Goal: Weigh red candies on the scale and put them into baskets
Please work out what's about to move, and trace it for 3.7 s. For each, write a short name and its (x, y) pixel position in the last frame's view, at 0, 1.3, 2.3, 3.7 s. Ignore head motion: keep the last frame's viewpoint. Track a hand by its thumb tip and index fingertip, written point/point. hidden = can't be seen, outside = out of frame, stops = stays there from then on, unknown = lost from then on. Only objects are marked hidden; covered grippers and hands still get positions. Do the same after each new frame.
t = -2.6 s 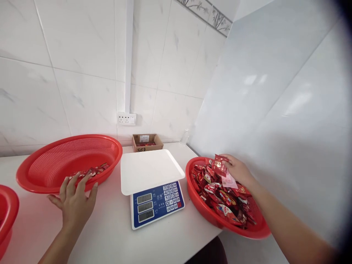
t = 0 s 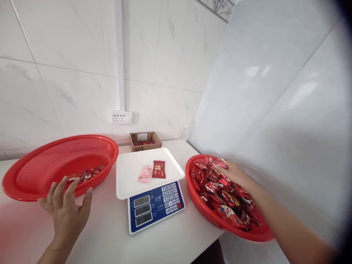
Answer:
small red candy packet: (221, 164) (175, 162) (149, 159) (149, 159)
right hand: (215, 165)/(215, 162) (174, 166)/(171, 162) (227, 217)/(215, 203) (160, 168)/(155, 165)

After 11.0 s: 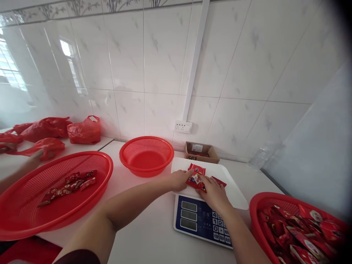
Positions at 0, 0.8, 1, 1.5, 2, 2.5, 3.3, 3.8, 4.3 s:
pink candy packet: (176, 169) (171, 157) (149, 156) (141, 160) stops
dark red packet with gold lettering: (219, 183) (209, 185) (209, 186) (211, 181) (191, 183) hidden hidden hidden hidden
small red candy packet: (197, 169) (197, 169) (197, 169) (201, 168) (191, 166) hidden hidden hidden hidden
red packet with cartoon print: (195, 180) (168, 150) (163, 154) (153, 165) stops
small dark red and grey candy: hidden hidden hidden hidden hidden hidden hidden (220, 181) (191, 177)
red candy with pale gold patch: hidden hidden hidden hidden hidden hidden hidden (222, 169) (204, 172)
red candy with white pattern: hidden hidden hidden hidden hidden hidden hidden (232, 188) (218, 188)
left hand: (189, 186)/(194, 171) (171, 154)/(169, 145) (171, 158)/(172, 149) (204, 171)/(204, 167) (196, 165)/(195, 167) unknown
right hand: (199, 187)/(198, 175) (202, 181)/(205, 172) (206, 185)/(208, 176) (213, 181)/(208, 181) (189, 190)/(186, 180) (223, 216)/(218, 204) (318, 240)/(300, 218) (229, 178)/(225, 169) (210, 174)/(213, 170)

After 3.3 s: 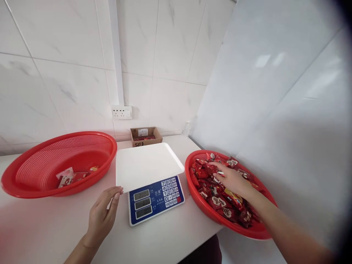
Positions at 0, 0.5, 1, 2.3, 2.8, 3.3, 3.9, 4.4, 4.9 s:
small dark red and grey candy: hidden (163, 162) (139, 169) stops
red candy with pale gold patch: hidden (162, 152) (149, 160) (152, 159) stops
red candy with white pattern: hidden (172, 164) (163, 166) (155, 170) stops
plain red snack packet: hidden hidden hidden (201, 174) (184, 161) (147, 162) (152, 159) (144, 160) (144, 160)
left hand: (118, 195)/(122, 191) (114, 195)/(120, 192) (111, 195)/(118, 191) (114, 194)/(119, 191) (113, 195)/(119, 192) (114, 189)/(118, 184) (146, 162)/(152, 157) (144, 170)/(146, 160) (142, 168)/(143, 161)
right hand: (215, 173)/(208, 164) (169, 156)/(165, 149) (155, 158)/(158, 152) (201, 172)/(200, 173) (185, 160)/(184, 161) (153, 153)/(154, 150) (161, 158)/(159, 154) (158, 176)/(153, 167) (160, 170)/(158, 164)

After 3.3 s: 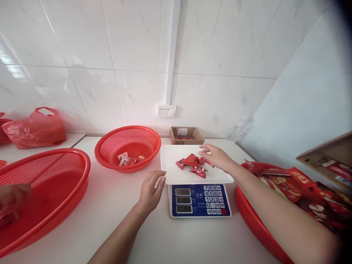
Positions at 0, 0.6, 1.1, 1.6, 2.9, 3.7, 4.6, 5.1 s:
small red plastic basket: (128, 148) (128, 148) (128, 148) (128, 148) (128, 148) (128, 148) (128, 153) (69, 154)
pink candy packet: (123, 156) (123, 156) (123, 156) (123, 156) (123, 156) (123, 156) (118, 161) (54, 206)
red packet with cartoon print: (139, 158) (139, 158) (139, 158) (139, 158) (139, 158) (139, 158) (135, 166) (23, 203)
red and gold candy bar: hidden (211, 163) hidden hidden hidden hidden (210, 171) (210, 171)
left hand: (164, 177)/(167, 174) (189, 160)/(196, 156) (188, 167)/(189, 157) (186, 165)/(186, 158) (177, 164)/(178, 158) (183, 171)/(185, 169) (105, 165)/(97, 149) (76, 181)/(99, 158)
right hand: (199, 153)/(199, 149) (206, 159)/(203, 155) (202, 177)/(196, 167) (206, 172)/(203, 165) (213, 173)/(209, 169) (207, 173)/(202, 168) (228, 185)/(222, 176) (213, 180)/(205, 171)

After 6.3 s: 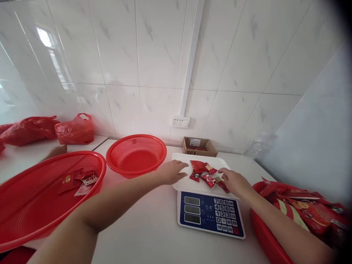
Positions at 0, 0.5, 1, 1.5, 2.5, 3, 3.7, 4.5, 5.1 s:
red candy with white pattern: (208, 179) (212, 178) (204, 173) (186, 164) (135, 163) stops
plain red snack packet: (199, 166) (199, 166) (201, 166) (200, 165) (199, 164) (171, 148) (150, 162) stops
red packet with orange print: hidden hidden hidden hidden hidden hidden hidden (280, 191) (214, 173)
red and white snack packet: hidden hidden hidden hidden hidden hidden hidden outside (280, 193)
left hand: (186, 173)/(188, 166) (185, 170)/(187, 162) (195, 178)/(201, 162) (187, 152)/(190, 156) (199, 161)/(193, 156) (172, 147)/(172, 147) (211, 180)/(210, 166) (282, 199)/(284, 195) (220, 167)/(215, 162)
right hand: (223, 176)/(216, 173) (215, 183)/(211, 173) (207, 178)/(200, 169) (188, 161)/(188, 159) (200, 170)/(198, 166) (208, 174)/(206, 165) (305, 225)/(281, 200) outside (285, 194)/(281, 188)

